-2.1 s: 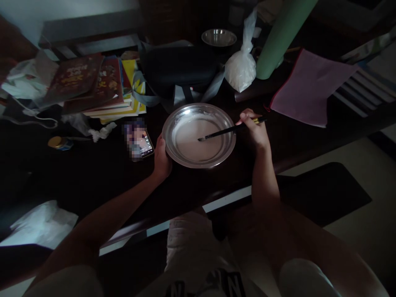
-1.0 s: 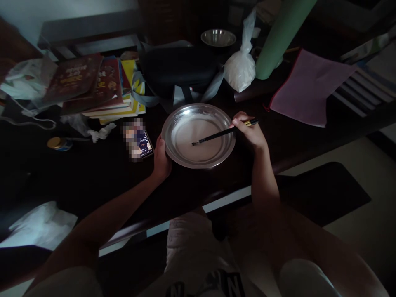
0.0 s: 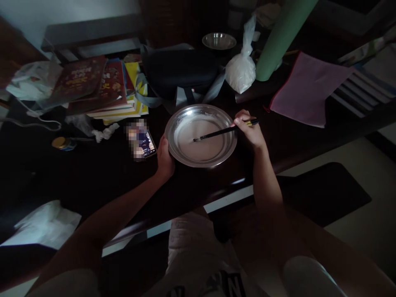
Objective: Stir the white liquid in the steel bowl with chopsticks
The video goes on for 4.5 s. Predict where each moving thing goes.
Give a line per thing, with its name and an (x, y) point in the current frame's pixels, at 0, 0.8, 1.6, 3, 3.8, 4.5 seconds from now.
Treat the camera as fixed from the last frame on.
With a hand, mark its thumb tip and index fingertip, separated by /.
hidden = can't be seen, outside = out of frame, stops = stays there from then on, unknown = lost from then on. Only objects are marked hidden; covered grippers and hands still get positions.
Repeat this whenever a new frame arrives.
right hand: (228, 117)/(233, 126) (229, 116)/(234, 127) (238, 114)/(240, 128) (237, 115)/(238, 128) (230, 118)/(236, 129) (234, 118)/(238, 132)

